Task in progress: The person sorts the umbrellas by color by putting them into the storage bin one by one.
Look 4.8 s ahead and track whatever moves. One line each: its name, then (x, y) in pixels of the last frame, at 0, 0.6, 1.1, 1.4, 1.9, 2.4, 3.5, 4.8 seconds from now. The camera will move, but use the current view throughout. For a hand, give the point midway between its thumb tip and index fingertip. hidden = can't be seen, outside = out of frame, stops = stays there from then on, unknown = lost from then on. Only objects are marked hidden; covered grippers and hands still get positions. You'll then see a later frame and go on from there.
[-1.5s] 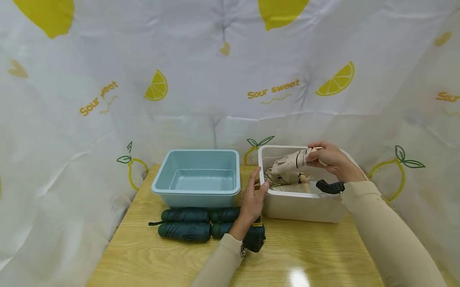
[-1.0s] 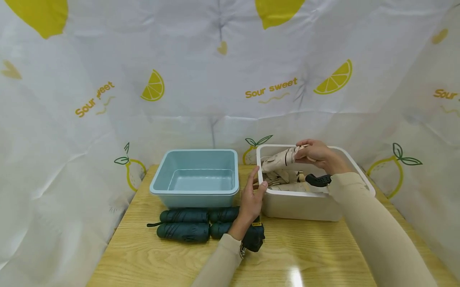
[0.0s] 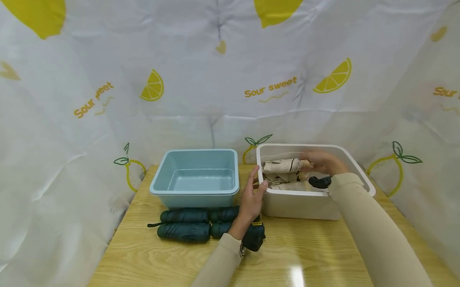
beige folded umbrella: (285, 166) (284, 176) stops
left hand: (267, 174) (267, 174) (267, 173) (267, 174) (267, 191) (232, 189) (161, 177) (159, 175)
right hand: (305, 157) (309, 155) (307, 148) (309, 154) (312, 171) (311, 190) (266, 227) (259, 235)

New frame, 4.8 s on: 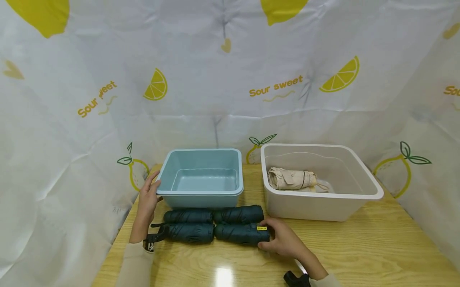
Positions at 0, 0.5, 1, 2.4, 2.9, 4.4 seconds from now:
dark green folded umbrella: (242, 234) (243, 231) (242, 230) (244, 207) (240, 166) (202, 156)
right hand: (263, 236) (262, 230) (261, 228) (270, 203) (269, 166) (220, 152)

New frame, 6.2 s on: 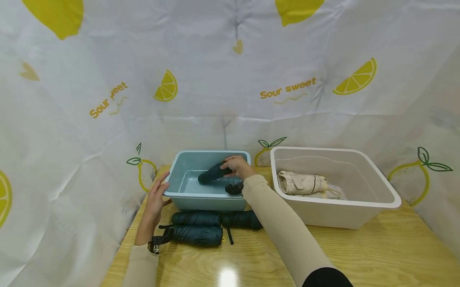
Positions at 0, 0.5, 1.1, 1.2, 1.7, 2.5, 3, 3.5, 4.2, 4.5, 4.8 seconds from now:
dark green folded umbrella: (215, 173) (215, 177) (212, 182) stops
right hand: (227, 165) (229, 170) (223, 157) (224, 156) (247, 198) (262, 219) (263, 220) (263, 226) (262, 219) stops

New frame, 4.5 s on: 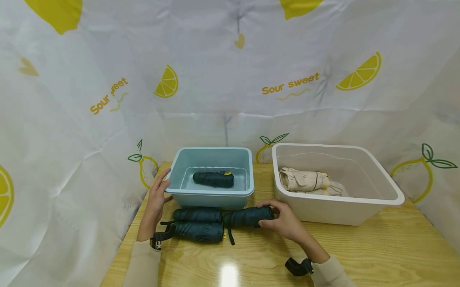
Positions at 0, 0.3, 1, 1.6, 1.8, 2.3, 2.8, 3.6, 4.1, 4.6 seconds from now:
dark green folded umbrella: (249, 217) (249, 218) (243, 216) (231, 201) (228, 192) (224, 177) (217, 167) (213, 163) (212, 168) (212, 174)
right hand: (264, 216) (264, 217) (262, 214) (254, 198) (253, 190) (249, 174) (240, 164) (231, 159) (228, 162) (224, 166)

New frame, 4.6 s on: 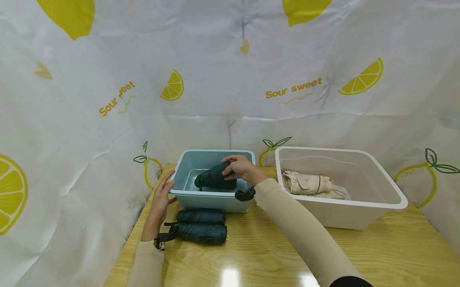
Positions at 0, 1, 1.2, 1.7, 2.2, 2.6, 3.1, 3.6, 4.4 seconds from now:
dark green folded umbrella: (216, 175) (217, 182) (216, 184) (213, 188) stops
right hand: (227, 168) (228, 173) (229, 175) (229, 175) (227, 172) (226, 196) (224, 227) (223, 234) (221, 239)

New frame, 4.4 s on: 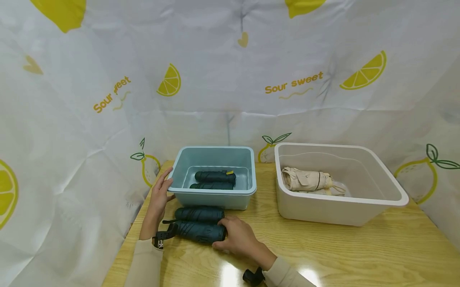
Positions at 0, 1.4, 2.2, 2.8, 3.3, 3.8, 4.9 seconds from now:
dark green folded umbrella: (199, 231) (205, 228) (213, 218) (220, 209) (223, 201) (220, 182) (215, 166)
right hand: (220, 236) (222, 226) (233, 217) (243, 207) (248, 199) (248, 183) (237, 161)

